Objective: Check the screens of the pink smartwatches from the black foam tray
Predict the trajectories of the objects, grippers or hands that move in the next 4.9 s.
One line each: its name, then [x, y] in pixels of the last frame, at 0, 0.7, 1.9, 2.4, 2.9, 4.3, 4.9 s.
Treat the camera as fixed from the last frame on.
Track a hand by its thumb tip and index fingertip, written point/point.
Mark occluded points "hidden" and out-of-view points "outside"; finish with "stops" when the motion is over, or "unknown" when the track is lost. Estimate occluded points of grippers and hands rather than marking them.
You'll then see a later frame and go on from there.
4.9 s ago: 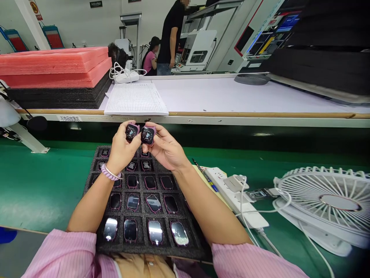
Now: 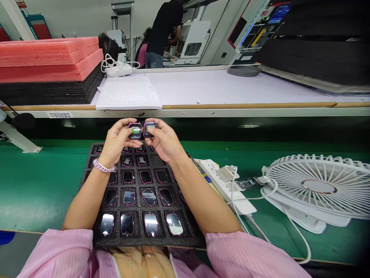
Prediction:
pink smartwatch: [135, 130] [134, 130] [157, 246] [116, 172] [96, 137] [132, 125] [133, 126]
pink smartwatch: [150, 129] [148, 129] hidden hidden [194, 133] [149, 125] [149, 126]

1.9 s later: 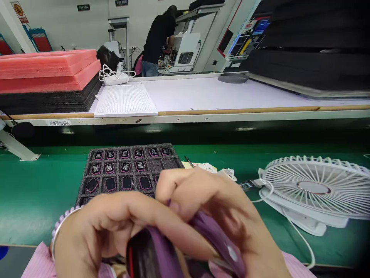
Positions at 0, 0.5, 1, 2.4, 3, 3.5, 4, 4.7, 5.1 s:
pink smartwatch: [153, 253] [113, 180] [94, 145] [130, 132] [130, 133] [131, 133] [131, 133] [135, 135] [135, 135]
pink smartwatch: hidden hidden [188, 139] [146, 132] [146, 132] [147, 132] [147, 132] [150, 134] [150, 133]

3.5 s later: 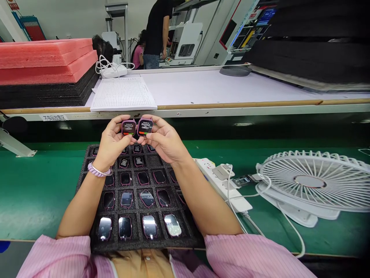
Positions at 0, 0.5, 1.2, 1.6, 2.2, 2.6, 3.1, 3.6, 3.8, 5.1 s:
pink smartwatch: [128, 127] [128, 128] [133, 130] [133, 130] [129, 112] [127, 71] [125, 28] [128, 77] [126, 111] hidden
pink smartwatch: [145, 127] [145, 127] [148, 129] [147, 129] [149, 110] [157, 67] [165, 24] [159, 71] [150, 108] [231, 93]
left hand: [135, 137]/[129, 118] [135, 136]/[129, 119] [133, 133]/[133, 119] [130, 135]/[132, 119] [132, 123]/[129, 98] [141, 91]/[127, 45] [151, 49]/outside [146, 95]/[130, 55] [137, 121]/[126, 91] unknown
right hand: [145, 137]/[143, 118] [143, 136]/[142, 117] [143, 130]/[145, 119] [143, 135]/[145, 119] [155, 99]/[145, 99] [175, 33]/[151, 46] [157, 43]/[152, 1] [152, 97]/[149, 57] [145, 122]/[142, 92] [276, 108]/[212, 91]

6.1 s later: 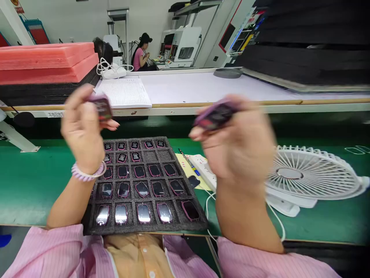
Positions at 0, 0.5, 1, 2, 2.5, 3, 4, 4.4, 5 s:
pink smartwatch: [101, 108] [152, 152] [152, 156] stops
pink smartwatch: [216, 115] [173, 149] [167, 153] [152, 159] hidden hidden hidden hidden hidden
pink smartwatch: [89, 174] [89, 174] [91, 163] [96, 128] [123, 127] [117, 123] [113, 123] stops
pink smartwatch: [108, 172] [108, 172] [108, 172] [106, 161] [136, 132] [130, 117] [131, 120] stops
left hand: [112, 108]/[106, 100] [154, 158]/[155, 147] [124, 154]/[122, 149] [100, 137]/[99, 127] [128, 132]/[127, 118] [122, 125]/[119, 110] stops
right hand: [197, 126]/[195, 118] [168, 155]/[166, 144] [165, 160]/[160, 148] [106, 168]/[105, 165] [137, 135]/[133, 125] [131, 117]/[126, 112] [130, 121]/[125, 111] stops

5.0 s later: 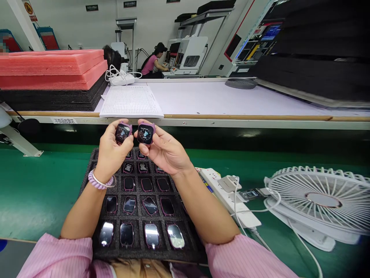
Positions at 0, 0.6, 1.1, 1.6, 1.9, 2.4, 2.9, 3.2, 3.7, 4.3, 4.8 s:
pink smartwatch: [123, 133] [123, 132] [123, 132] [126, 130] [132, 132] [134, 132] [135, 133] [133, 134] [136, 134] stops
pink smartwatch: [145, 134] [145, 134] [144, 134] [145, 133] [150, 131] [150, 131] [150, 132] [149, 133] [152, 133] stops
left hand: [133, 136]/[128, 122] [133, 136]/[128, 122] [134, 135]/[128, 121] [132, 131]/[126, 119] [132, 128]/[132, 119] [136, 138]/[134, 122] [137, 138]/[135, 124] [141, 137]/[134, 126] [140, 137]/[136, 125] [136, 138]/[137, 127] [136, 138]/[136, 127]
right hand: [146, 135]/[139, 122] [145, 135]/[138, 123] [144, 135]/[138, 123] [147, 130]/[141, 123] [153, 128]/[147, 122] [147, 137]/[146, 123] [146, 136]/[145, 123] [145, 139]/[144, 124] [146, 137]/[147, 123] [148, 133]/[148, 125] [148, 138]/[148, 125]

